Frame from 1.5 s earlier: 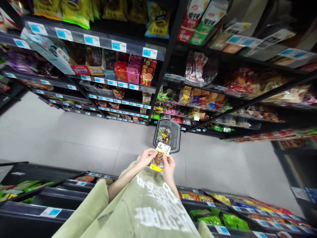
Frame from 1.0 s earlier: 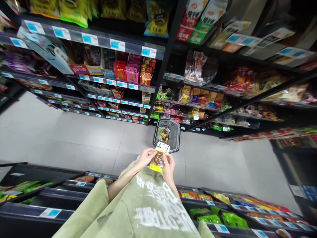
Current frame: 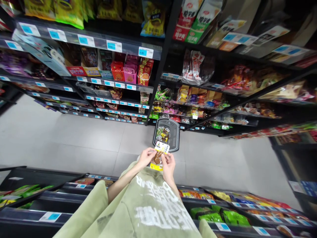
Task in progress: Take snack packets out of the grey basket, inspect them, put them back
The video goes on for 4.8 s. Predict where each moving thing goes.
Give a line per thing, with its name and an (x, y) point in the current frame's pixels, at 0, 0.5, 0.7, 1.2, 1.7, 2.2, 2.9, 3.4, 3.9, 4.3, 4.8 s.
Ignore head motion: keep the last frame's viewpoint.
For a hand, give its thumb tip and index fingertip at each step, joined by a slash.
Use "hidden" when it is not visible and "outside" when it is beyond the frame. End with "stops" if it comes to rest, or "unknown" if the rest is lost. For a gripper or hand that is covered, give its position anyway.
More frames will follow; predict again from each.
yellow and white snack packet: (159, 156) (162, 154) (161, 152) (157, 157) (160, 154) (160, 154) (159, 154) (159, 153) (158, 154) (160, 154) (160, 148)
left hand: (158, 151)/(157, 152) (160, 158)/(158, 152) (162, 165)/(161, 148) (159, 159)/(159, 157) (159, 155)/(159, 151) (159, 155)/(159, 151) (158, 154)/(158, 151) (158, 154)/(158, 151) (155, 154)/(155, 155) (156, 153)/(156, 152) (157, 157)/(160, 150)

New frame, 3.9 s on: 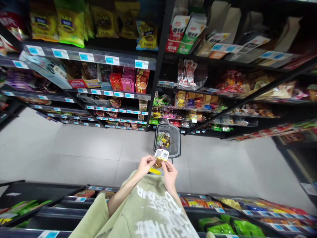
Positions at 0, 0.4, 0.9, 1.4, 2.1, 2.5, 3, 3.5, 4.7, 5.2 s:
yellow and white snack packet: (159, 161) (161, 161) (161, 155) (160, 157) (157, 160) (158, 161) (165, 157) (168, 139) (162, 111) hidden
left hand: (156, 161)/(155, 162) (157, 160)/(156, 159) (158, 164)/(160, 157) (158, 159)/(156, 157) (156, 155)/(154, 158) (159, 161)/(155, 159) (164, 161)/(160, 159) (168, 142)/(164, 142) (165, 111)/(165, 113) (163, 128)/(162, 129)
right hand: (162, 162)/(163, 160) (165, 162)/(166, 160) (165, 161)/(164, 158) (164, 160)/(164, 157) (158, 160)/(161, 158) (160, 161)/(162, 159) (169, 159)/(170, 158) (181, 152)/(180, 152) unknown

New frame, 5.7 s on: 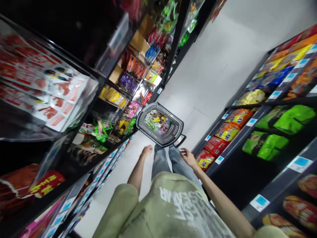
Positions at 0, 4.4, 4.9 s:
left hand: (157, 146)/(156, 146) outside outside

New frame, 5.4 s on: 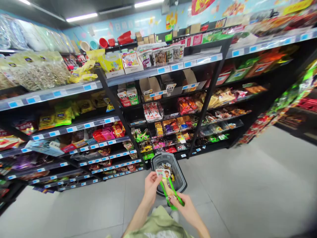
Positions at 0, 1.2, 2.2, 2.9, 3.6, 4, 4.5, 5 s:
long green snack packet: (169, 188) (167, 191) (169, 186) (169, 190) (167, 187) (159, 193) (157, 193) (159, 192)
left hand: (162, 176)/(161, 175) (157, 175)/(156, 175) (168, 182)/(165, 180) (167, 184)/(165, 181) (164, 181)/(163, 178) (158, 180)/(162, 176) (157, 179)/(161, 173) (159, 179)/(160, 179)
right hand: (170, 198)/(169, 202) (169, 197)/(167, 202) (171, 193)/(169, 195) (170, 195)/(171, 203) (171, 193)/(167, 192) (165, 204)/(168, 202) (163, 211)/(169, 209) (168, 200)/(168, 206)

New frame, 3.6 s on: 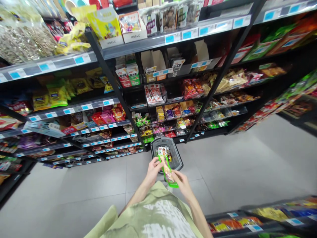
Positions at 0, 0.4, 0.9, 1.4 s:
long green snack packet: (167, 167) (159, 172) (157, 172) (160, 171)
left hand: (165, 162)/(164, 159) (159, 161)/(162, 158) stops
right hand: (171, 172)/(167, 171) (165, 181)/(167, 179) (163, 187)/(168, 185) (168, 178)/(168, 182)

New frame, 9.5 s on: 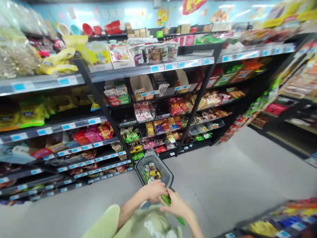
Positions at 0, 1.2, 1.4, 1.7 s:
long green snack packet: (172, 207) (178, 190) (178, 191) (171, 190)
right hand: (163, 204)/(163, 191) (177, 191)/(176, 184) (183, 191)/(178, 186) (172, 195)/(172, 189)

